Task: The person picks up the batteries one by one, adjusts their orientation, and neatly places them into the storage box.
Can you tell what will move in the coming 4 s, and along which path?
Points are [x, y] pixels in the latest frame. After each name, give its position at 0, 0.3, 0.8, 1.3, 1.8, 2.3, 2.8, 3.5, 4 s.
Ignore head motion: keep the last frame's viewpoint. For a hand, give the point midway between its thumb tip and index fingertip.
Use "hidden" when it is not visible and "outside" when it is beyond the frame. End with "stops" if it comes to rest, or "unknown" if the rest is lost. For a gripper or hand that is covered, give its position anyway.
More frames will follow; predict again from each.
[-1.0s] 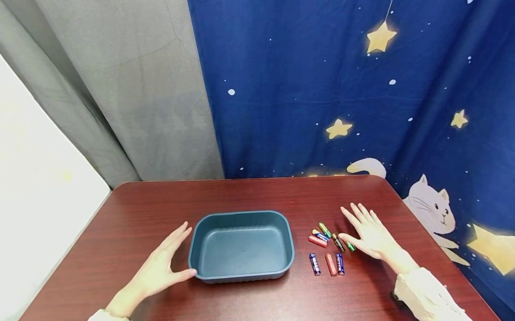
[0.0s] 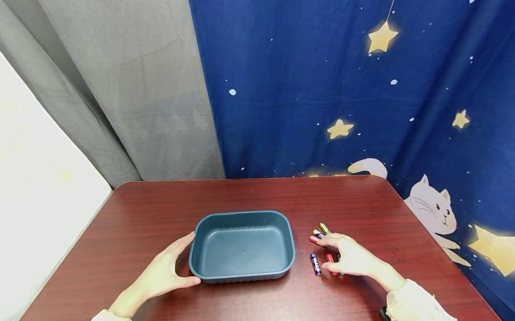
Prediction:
blue battery with white lettering: [315, 264] [315, 264] [316, 264] [316, 264] [317, 254] [304, 227] [279, 219] [244, 228] [224, 238]
right hand: [314, 255] [313, 265] [311, 268] [311, 267] [312, 255] [299, 232] [274, 222] [238, 230] [219, 241]

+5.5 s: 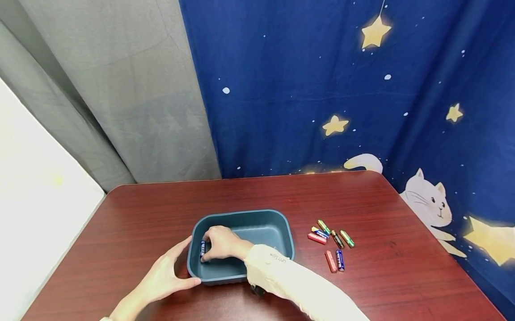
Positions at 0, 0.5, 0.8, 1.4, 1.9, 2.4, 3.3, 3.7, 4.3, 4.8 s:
red battery: [331, 260] [331, 260] [331, 260] [331, 260] [331, 260] [331, 260] [331, 261] [331, 258] [311, 230] [276, 224]
right hand: [198, 253] [198, 255] [201, 244] [220, 234] [269, 219] [318, 235] [327, 263] [324, 257] [305, 232] [269, 226]

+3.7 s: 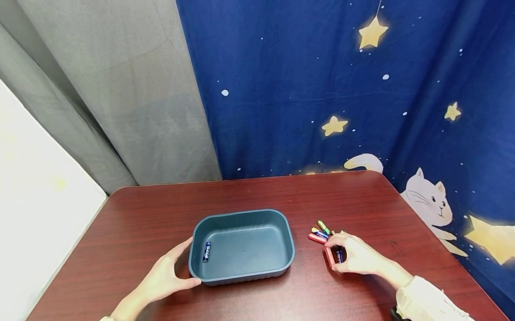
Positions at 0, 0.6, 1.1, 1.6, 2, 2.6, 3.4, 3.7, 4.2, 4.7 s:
red battery: [330, 258] [309, 230] [275, 224] [244, 229] [223, 237] [216, 245] [210, 251] stops
right hand: [325, 257] [305, 232] [269, 227] [238, 231] [217, 239] [209, 247] [204, 253] [204, 253] [213, 240] [244, 219]

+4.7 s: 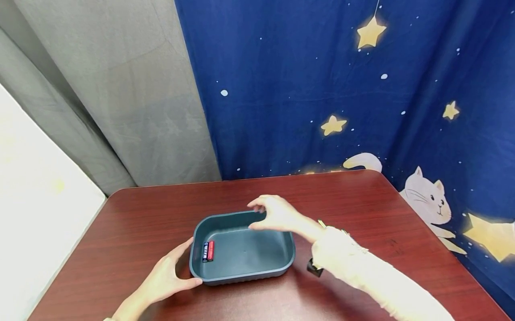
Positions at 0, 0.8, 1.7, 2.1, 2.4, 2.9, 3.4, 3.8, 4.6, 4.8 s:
blue battery with white lettering: [340, 260] [340, 260] [341, 259] [339, 258] [337, 249] [321, 228] [287, 217] [262, 219] [229, 236] [225, 238]
right hand: [244, 219] [334, 242] [336, 262] [335, 261] [333, 252] [317, 232] [283, 219] [258, 222] [224, 238] [219, 241]

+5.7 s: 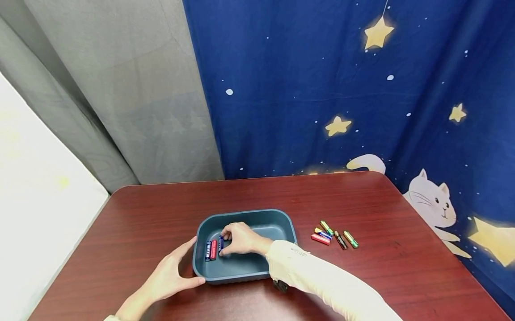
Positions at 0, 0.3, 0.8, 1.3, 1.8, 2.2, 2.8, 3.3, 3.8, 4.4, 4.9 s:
green and gold battery: [351, 239] [351, 239] [351, 239] [351, 239] [351, 239] [351, 239] [351, 239] [351, 239] [352, 239] [348, 233] [338, 214]
right hand: [216, 247] [213, 251] [212, 249] [219, 236] [245, 223] [285, 211] [334, 228] [352, 240] [348, 240] [343, 237] [332, 216]

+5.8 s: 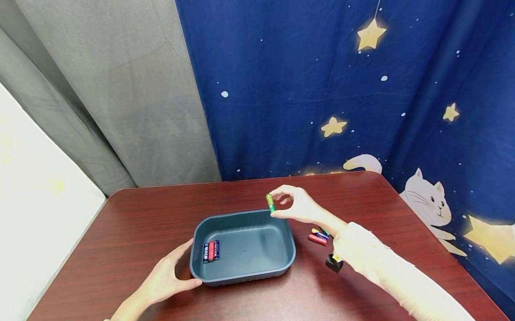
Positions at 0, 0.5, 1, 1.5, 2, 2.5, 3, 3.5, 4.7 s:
green and gold battery: [270, 203] [240, 221] [228, 234] [224, 247] stops
right hand: [266, 207] [235, 224] [223, 238] [219, 250] [217, 254] [221, 239] [251, 219] [302, 209] [336, 243]

